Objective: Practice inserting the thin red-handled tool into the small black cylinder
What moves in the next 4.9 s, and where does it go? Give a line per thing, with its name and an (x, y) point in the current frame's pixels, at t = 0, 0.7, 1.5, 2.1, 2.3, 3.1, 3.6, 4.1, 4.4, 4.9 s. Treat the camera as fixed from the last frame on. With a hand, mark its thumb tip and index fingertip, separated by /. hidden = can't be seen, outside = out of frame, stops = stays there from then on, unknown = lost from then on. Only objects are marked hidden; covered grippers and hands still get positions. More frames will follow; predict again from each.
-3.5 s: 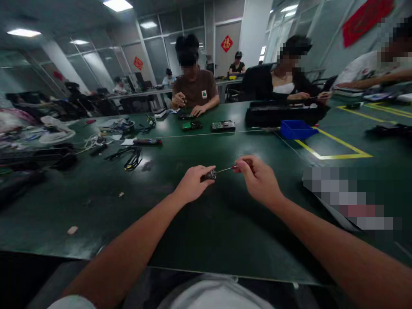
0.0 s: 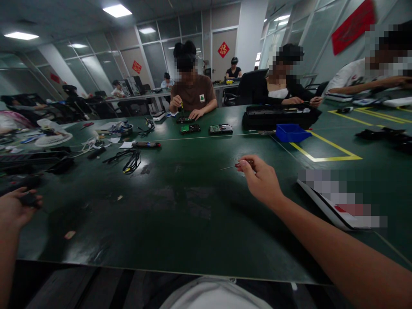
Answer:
small black cylinder connector: (30, 200) (40, 192) (124, 158) (215, 178) (212, 178) stops
left hand: (35, 201)/(29, 194) (45, 186)/(39, 185) (138, 162)/(135, 154) (221, 185)/(224, 175) (218, 184)/(220, 173) stops
right hand: (240, 160)/(237, 163) (241, 161)/(238, 162) (236, 164)/(235, 164) (248, 152)/(244, 158) (243, 157)/(240, 162) (234, 169)/(231, 172) (239, 164)/(231, 166) stops

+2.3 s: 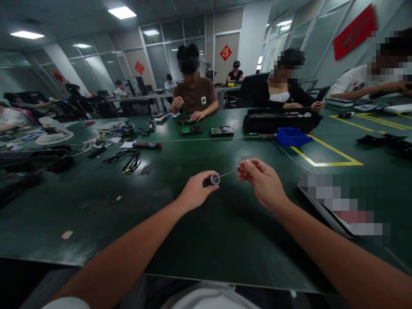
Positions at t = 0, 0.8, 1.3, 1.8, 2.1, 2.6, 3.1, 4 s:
small black cylinder connector: (212, 180) (209, 179) (210, 180) (209, 179) (209, 179) (210, 179) (209, 175) (206, 173)
small round connector insert: (216, 179) (212, 178) (213, 179) (212, 178) (213, 178) (213, 179) (212, 174) (214, 191)
left hand: (217, 187)/(220, 176) (214, 185)/(217, 173) (214, 185)/(218, 174) (214, 185)/(217, 173) (214, 185)/(217, 173) (214, 186)/(217, 174) (214, 182)/(216, 170) (211, 178)/(212, 168)
right hand: (243, 161)/(240, 165) (234, 172)/(231, 175) (239, 167)/(231, 169) (239, 167)/(234, 168) (239, 167)/(233, 167) (240, 166)/(233, 170) (242, 162)/(237, 165) (247, 159)/(243, 161)

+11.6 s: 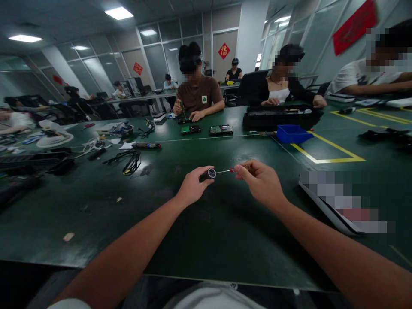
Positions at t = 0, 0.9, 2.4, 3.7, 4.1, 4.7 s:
thin red-handled screwdriver: (232, 170) (233, 173) (234, 170) (240, 167) (237, 168) (235, 171)
small round connector insert: (213, 174) (214, 176) (216, 177) (216, 177) (216, 180) (217, 182)
right hand: (235, 166)/(235, 171) (238, 166)/(232, 172) (237, 164)/(235, 170) (246, 157)/(244, 162) (240, 161)/(238, 166) (237, 165)/(235, 169)

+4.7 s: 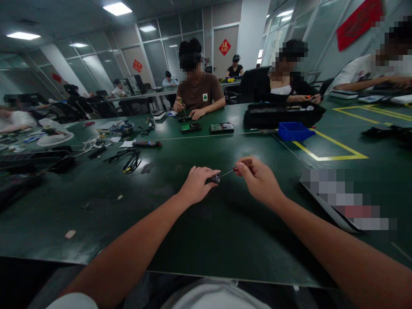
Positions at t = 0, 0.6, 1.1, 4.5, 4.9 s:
left hand: (216, 184)/(221, 172) (214, 178)/(215, 167) (224, 179)/(222, 174) (47, 196)/(47, 187) (51, 194)/(49, 185)

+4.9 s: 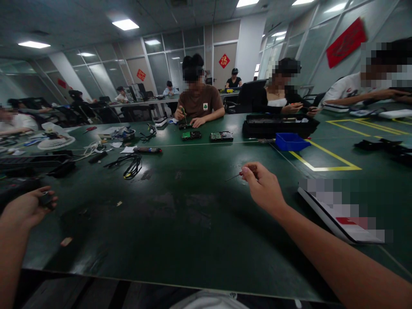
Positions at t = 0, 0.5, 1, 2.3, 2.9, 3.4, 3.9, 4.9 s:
thin red-handled screwdriver: (241, 173) (241, 173) (240, 174) (235, 176) (236, 175) (234, 178) stops
small black cylinder connector: (46, 199) (52, 197) (65, 192) (213, 181) stops
left hand: (50, 199)/(49, 189) (56, 196)/(56, 186) (70, 190)/(69, 181) (216, 187)/(220, 175) stops
right hand: (243, 168)/(241, 171) (243, 168)/(241, 171) (242, 168)/(241, 171) (240, 172)/(237, 172) (241, 168)/(239, 173) (235, 175)/(236, 177) (239, 174)/(233, 178) (237, 178)/(231, 175)

